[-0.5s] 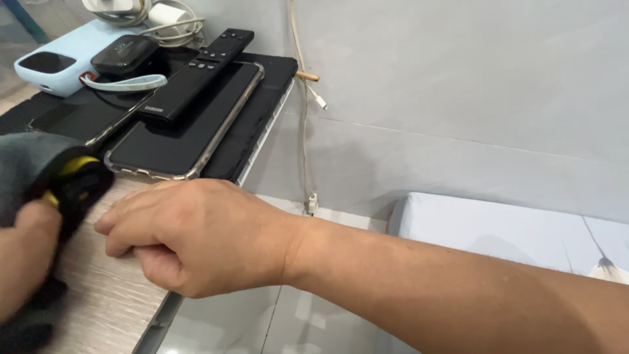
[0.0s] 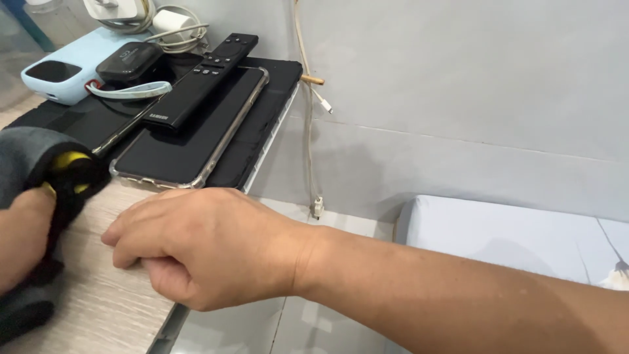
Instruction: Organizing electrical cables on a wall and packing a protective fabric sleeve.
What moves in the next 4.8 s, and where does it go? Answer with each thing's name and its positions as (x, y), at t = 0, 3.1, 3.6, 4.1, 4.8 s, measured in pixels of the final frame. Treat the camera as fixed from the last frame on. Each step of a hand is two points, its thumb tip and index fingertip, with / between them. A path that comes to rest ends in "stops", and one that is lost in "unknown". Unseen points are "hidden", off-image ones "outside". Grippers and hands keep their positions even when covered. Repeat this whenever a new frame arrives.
gray and yellow cloth: (41, 187) hidden (54, 191) (25, 176) (22, 174)
right hand: (158, 261)/(129, 267) (169, 256)/(143, 265) (166, 252)/(131, 262) stops

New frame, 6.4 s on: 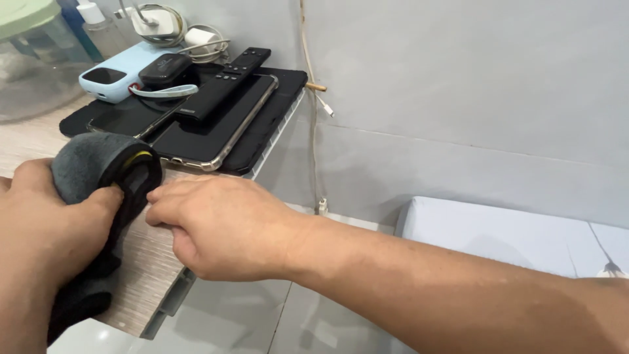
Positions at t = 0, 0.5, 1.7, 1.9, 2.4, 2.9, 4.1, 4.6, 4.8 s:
gray and yellow cloth: (103, 185) (78, 178) (20, 248) outside outside (34, 269) (19, 276) outside outside
left hand: (114, 194)/(50, 177) (91, 186)/(43, 177) (100, 223)/(37, 171) (62, 200)/(15, 155) outside (113, 220)/(76, 182) (104, 233)/(62, 198) (4, 169)/outside (67, 181)/outside
right hand: (184, 236)/(153, 223) (179, 246)/(152, 234) (108, 201)/(103, 176) (76, 217)/(62, 183) (57, 212)/(44, 204) (62, 158)/(40, 152) (74, 176)/(74, 173) (80, 217)/(74, 215) (85, 202)/(78, 196)

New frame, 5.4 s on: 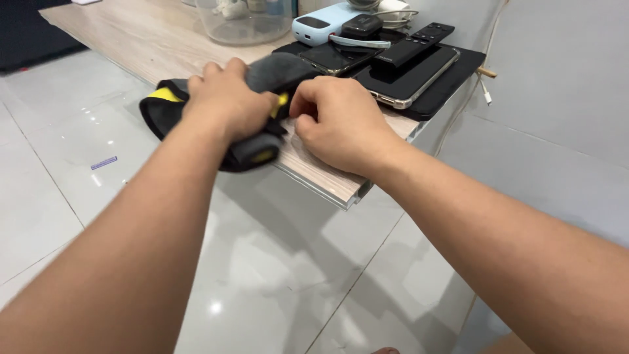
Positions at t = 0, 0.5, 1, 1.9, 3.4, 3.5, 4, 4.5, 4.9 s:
gray and yellow cloth: (228, 110) (231, 116) (209, 95) (146, 69) (256, 143) (255, 141) (268, 177) (249, 160) (255, 160)
left hand: (275, 102)/(243, 69) (269, 111)/(233, 78) (247, 88)/(215, 59) (181, 55)/(157, 37) (307, 118)/(285, 95) (309, 117)/(285, 87) (340, 195)/(289, 124) (335, 177)/(274, 85) (340, 179)/(274, 89)
right hand: (304, 116)/(300, 112) (308, 117)/(302, 115) (304, 121)/(300, 117) (266, 130)/(244, 113) (306, 100)/(283, 79) (309, 103)/(286, 80) (296, 115)/(307, 118) (273, 111)/(277, 92) (275, 122)/(278, 96)

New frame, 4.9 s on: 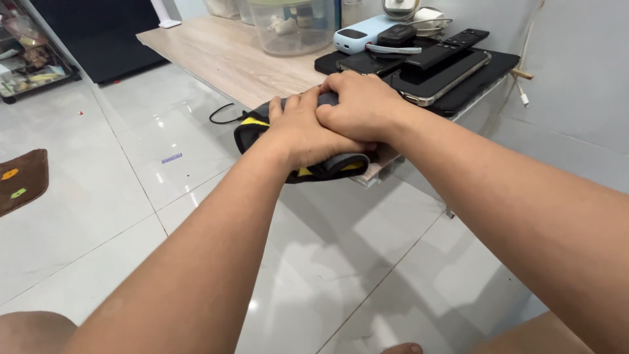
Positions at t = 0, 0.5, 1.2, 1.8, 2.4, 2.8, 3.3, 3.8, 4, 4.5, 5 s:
gray and yellow cloth: (307, 136) (327, 151) (298, 132) (309, 123) (267, 106) (280, 122) (283, 145) (318, 128) stops
white power cord with red tape: (506, 93) (506, 93) (506, 93) (506, 93) (544, 7) outside outside outside hidden hidden hidden
left hand: (371, 158)/(322, 89) (380, 171)/(315, 99) (348, 143)/(305, 94) (347, 124)/(296, 86) (309, 88)/(260, 67) (322, 72)/(297, 42) (328, 36)/(310, 31) outside unknown
right hand: (323, 113)/(325, 94) (327, 127)/(325, 106) (319, 101)/(316, 90) (383, 56)/(371, 50) (536, 26)/(543, 8) unknown

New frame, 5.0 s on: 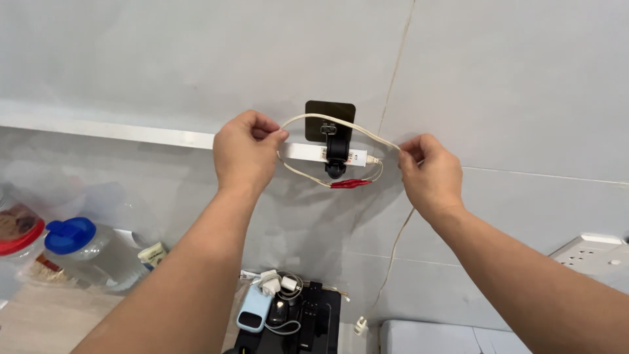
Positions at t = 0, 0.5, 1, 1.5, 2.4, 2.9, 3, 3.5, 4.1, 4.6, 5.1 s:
white power cord with red tape: (369, 133) (362, 151) (333, 196) (311, 194) (353, 126) (343, 155) (342, 157) (334, 153) (335, 152) stops
left hand: (282, 134)/(273, 131) (310, 136)/(302, 138) (316, 145)/(306, 145) (272, 213)/(285, 208) (312, 121)/(293, 129) (314, 129)/(300, 134) (317, 134)/(306, 137) (297, 144)/(295, 148) (314, 154)/(307, 144) (301, 160)/(306, 154) (298, 161)/(304, 155)
right hand: (406, 154)/(404, 155) (393, 195)/(391, 197) (358, 228)/(355, 231) (306, 269)/(297, 267) (386, 126)/(384, 122) (361, 193)/(360, 197) (345, 207)/(344, 212) (337, 182)/(333, 184) (333, 169)/(322, 175) (332, 170)/(325, 171) (337, 170)/(323, 176)

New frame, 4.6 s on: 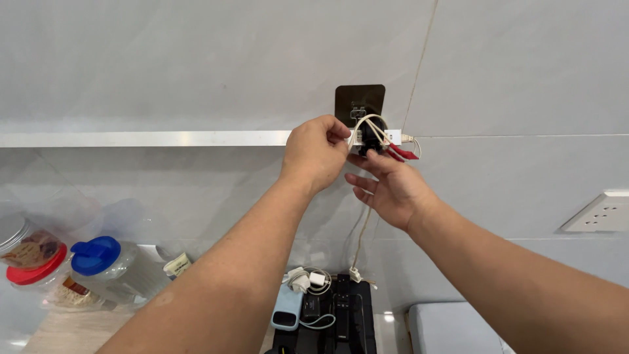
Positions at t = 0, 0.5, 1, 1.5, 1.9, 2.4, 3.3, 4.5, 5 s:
white power cord with red tape: (375, 131) (376, 130) (376, 122) (381, 126) (383, 134) (381, 138) (389, 144) stops
black plastic clip: (371, 138) (372, 138) (371, 142) (373, 141) (371, 161) (313, 160) (295, 144) stops
left hand: (340, 143)/(343, 137) (337, 145)/(342, 139) (338, 143)/(342, 136) (354, 147)/(350, 141) (354, 145)/(348, 142) (284, 129)/(283, 131) (271, 136)/(277, 132) (372, 138)/(352, 117) (364, 162)/(356, 167)
right hand: (370, 150)/(360, 153) (373, 151)/(361, 158) (375, 123)/(367, 159) (375, 139)/(365, 161) (371, 171)/(362, 190) (313, 165)/(307, 186) (371, 199)/(372, 201) (414, 210)/(407, 223) (419, 184)/(408, 189)

